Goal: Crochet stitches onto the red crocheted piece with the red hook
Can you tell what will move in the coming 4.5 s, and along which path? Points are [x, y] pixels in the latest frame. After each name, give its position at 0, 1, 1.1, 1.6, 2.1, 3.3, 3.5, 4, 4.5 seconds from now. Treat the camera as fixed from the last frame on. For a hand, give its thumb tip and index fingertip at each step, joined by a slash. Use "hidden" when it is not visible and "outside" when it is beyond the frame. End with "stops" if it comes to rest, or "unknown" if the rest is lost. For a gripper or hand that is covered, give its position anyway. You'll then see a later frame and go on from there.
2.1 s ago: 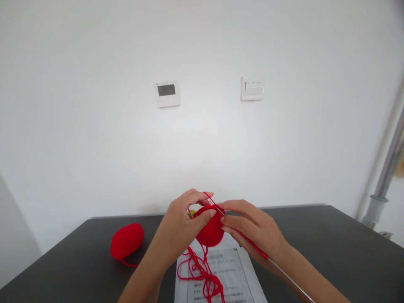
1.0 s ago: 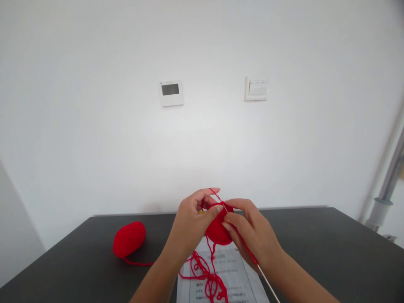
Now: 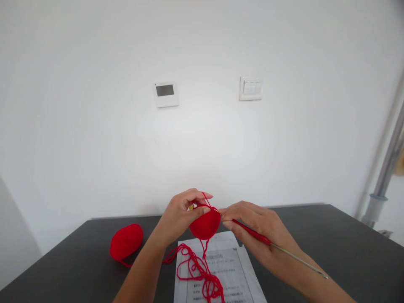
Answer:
round red crocheted piece: [205, 223] [207, 228] [207, 231] [212, 230] [214, 227] [189, 234] [184, 233] [192, 237] [205, 235]
red-handled crochet hook: [264, 240] [266, 239] [268, 240] [263, 239] [239, 257] [274, 248] [272, 254] [273, 236] [269, 251]
left hand: [208, 206]/[212, 202] [210, 209]/[215, 208] [209, 206]/[213, 205] [214, 209]/[214, 191] [218, 208]/[217, 189] [204, 224]/[215, 204] [199, 222]/[213, 204] [208, 226]/[214, 210] [219, 221]/[221, 202]
right hand: [228, 222]/[218, 227] [228, 225]/[217, 225] [229, 225]/[218, 226] [228, 219]/[220, 222] [218, 224]/[215, 226] [226, 231]/[220, 231] [227, 236]/[220, 235] [229, 230]/[224, 230] [224, 227]/[219, 226]

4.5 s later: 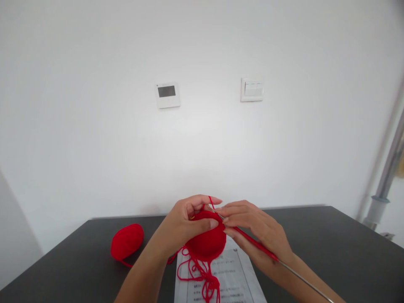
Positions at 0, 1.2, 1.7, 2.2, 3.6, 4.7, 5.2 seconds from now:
round red crocheted piece: [206, 237] [208, 236] [213, 228] [215, 231] [208, 220] [209, 239] [210, 222]
red-handled crochet hook: [270, 254] [280, 246] [269, 252] [260, 249] [264, 238] [269, 248] [262, 258]
left hand: [221, 223]/[222, 203] [212, 216]/[217, 201] [207, 211]/[216, 201] [210, 212]/[218, 199] [208, 204]/[215, 203] [213, 218]/[217, 206] [213, 198]/[213, 203]
right hand: [226, 229]/[220, 228] [233, 227]/[230, 232] [230, 226]/[226, 232] [224, 225]/[220, 221] [229, 219]/[221, 220] [228, 229]/[219, 230] [228, 227]/[220, 224]

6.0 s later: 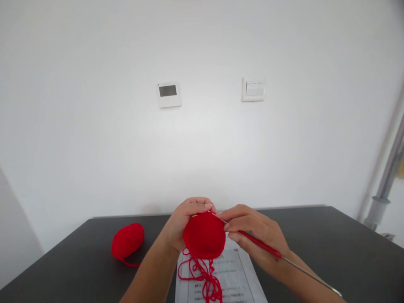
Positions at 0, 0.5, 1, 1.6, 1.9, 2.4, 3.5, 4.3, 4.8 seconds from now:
round red crocheted piece: [205, 235] [212, 240] [192, 233] [188, 239] [189, 240] [195, 241] [209, 231] [213, 230] [218, 230]
red-handled crochet hook: [274, 252] [272, 260] [272, 258] [279, 265] [279, 264] [273, 237] [279, 242] [283, 243] [270, 246]
left hand: [216, 207]/[214, 215] [228, 229]/[231, 214] [210, 223]/[212, 213] [206, 232]/[208, 227] [207, 235]/[210, 230] [208, 237]/[209, 235] [216, 211]/[216, 204] [211, 211]/[219, 207] [214, 212]/[225, 206]
right hand: [230, 233]/[224, 234] [229, 236]/[222, 236] [229, 238]/[220, 235] [233, 250]/[222, 250] [234, 254]/[223, 255] [233, 241]/[228, 245] [235, 224]/[227, 227] [238, 224]/[231, 230] [231, 222]/[224, 223]

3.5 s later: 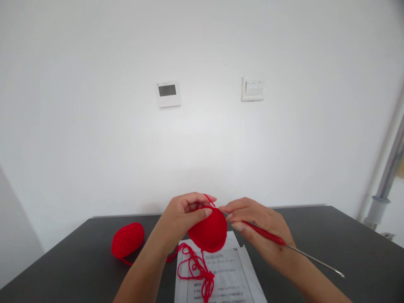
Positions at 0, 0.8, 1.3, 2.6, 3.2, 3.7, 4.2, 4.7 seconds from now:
round red crocheted piece: [208, 230] [212, 228] [217, 228] [210, 217] [208, 223] [212, 237] [210, 227] [211, 223]
red-handled crochet hook: [277, 240] [281, 241] [269, 244] [260, 236] [273, 236] [268, 248] [273, 245] [271, 251]
left hand: [215, 210]/[215, 203] [210, 210]/[218, 206] [213, 211]/[224, 205] [210, 201]/[216, 197] [211, 208]/[215, 208] [217, 219]/[215, 215] [214, 201]/[217, 203] [215, 198]/[211, 204]
right hand: [234, 222]/[226, 225] [237, 223]/[229, 228] [230, 221]/[223, 222] [230, 216]/[220, 216] [234, 222]/[224, 226] [229, 229]/[218, 227] [233, 224]/[223, 224] [233, 226]/[224, 223]

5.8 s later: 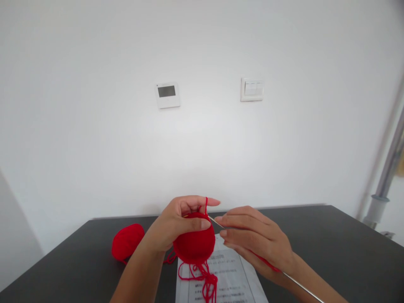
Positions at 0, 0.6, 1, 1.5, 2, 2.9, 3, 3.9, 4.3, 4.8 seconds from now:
round red crocheted piece: [194, 239] [185, 241] [183, 243] [185, 249] [182, 247] [203, 239] [208, 236] [208, 241] [211, 235] [213, 234]
red-handled crochet hook: [270, 265] [277, 254] [277, 251] [274, 242] [276, 248] [273, 261] [279, 256] [280, 235] [277, 242] [270, 253]
left hand: [214, 225]/[219, 204] [203, 228]/[215, 214] [202, 229]/[212, 218] [204, 237]/[214, 224] [202, 235]/[213, 224] [218, 226]/[221, 214] [216, 219]/[219, 208] [214, 221]/[219, 217] [209, 216]/[218, 222] [209, 223]/[221, 217]
right hand: [228, 239]/[219, 238] [233, 243]/[222, 245] [234, 245]/[221, 248] [235, 243]/[228, 246] [236, 245]/[226, 251] [231, 235]/[222, 235] [234, 232]/[224, 232] [238, 228]/[233, 235] [234, 226]/[227, 232] [231, 228]/[223, 227]

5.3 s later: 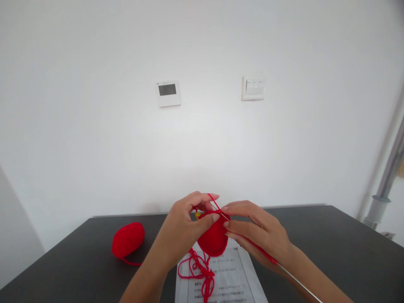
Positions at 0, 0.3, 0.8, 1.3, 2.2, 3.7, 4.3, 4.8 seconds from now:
round red crocheted piece: [213, 233] [220, 238] [219, 226] [208, 219] [210, 243] [211, 233] [213, 241] [207, 242]
red-handled crochet hook: [270, 258] [269, 263] [251, 256] [263, 237] [276, 256] [273, 258] [278, 245] [278, 249]
left hand: [216, 214]/[220, 199] [224, 213]/[223, 198] [220, 206]/[220, 192] [209, 203]/[213, 198] [214, 226]/[216, 216] [213, 198]/[218, 211] [223, 222]/[225, 218] [221, 231]/[224, 215]
right hand: [230, 229]/[222, 226] [234, 232]/[224, 226] [227, 220]/[221, 219] [229, 217]/[222, 218] [232, 232]/[222, 232] [231, 229]/[222, 230] [233, 228]/[226, 231] [233, 233]/[225, 233]

